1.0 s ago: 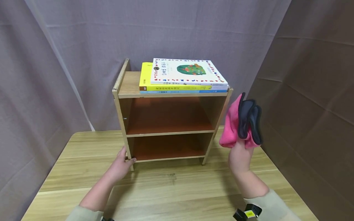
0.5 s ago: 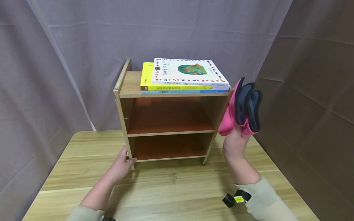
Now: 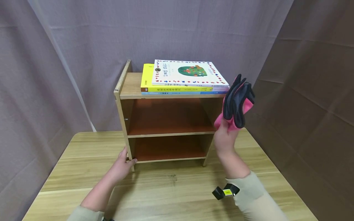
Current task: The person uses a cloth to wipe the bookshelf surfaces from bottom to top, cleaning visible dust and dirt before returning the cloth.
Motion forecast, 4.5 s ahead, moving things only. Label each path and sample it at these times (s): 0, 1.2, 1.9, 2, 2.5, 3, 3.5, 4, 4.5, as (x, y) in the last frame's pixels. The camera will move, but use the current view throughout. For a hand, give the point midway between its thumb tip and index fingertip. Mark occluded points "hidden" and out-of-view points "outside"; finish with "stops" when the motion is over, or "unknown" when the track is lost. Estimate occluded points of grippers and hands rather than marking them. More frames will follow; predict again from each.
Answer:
pink cloth with black trim: (236, 103) (217, 97) (201, 100) (199, 100) (188, 101) (180, 101) (168, 100) (155, 99) (141, 102)
right hand: (235, 105) (207, 108) (191, 113) (189, 113) (179, 115) (172, 116) (162, 117) (152, 116) (139, 119)

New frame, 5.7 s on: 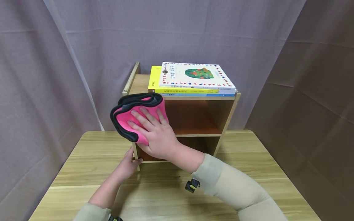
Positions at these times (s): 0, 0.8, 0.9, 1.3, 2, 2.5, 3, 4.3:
pink cloth with black trim: (138, 117) (142, 126) (143, 126) (145, 126) (143, 127) (144, 126) (146, 125) (137, 90)
right hand: (138, 131) (144, 142) (145, 143) (146, 140) (149, 138) (150, 135) (153, 134) (150, 104)

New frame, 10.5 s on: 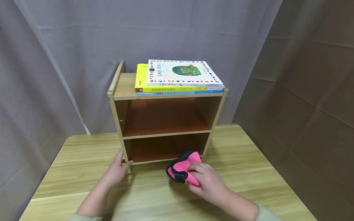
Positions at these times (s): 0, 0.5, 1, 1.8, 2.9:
pink cloth with black trim: (185, 168) (188, 174) (186, 175) (187, 181) (188, 186)
right hand: (194, 180) (196, 184) (193, 184) (192, 194) (191, 194)

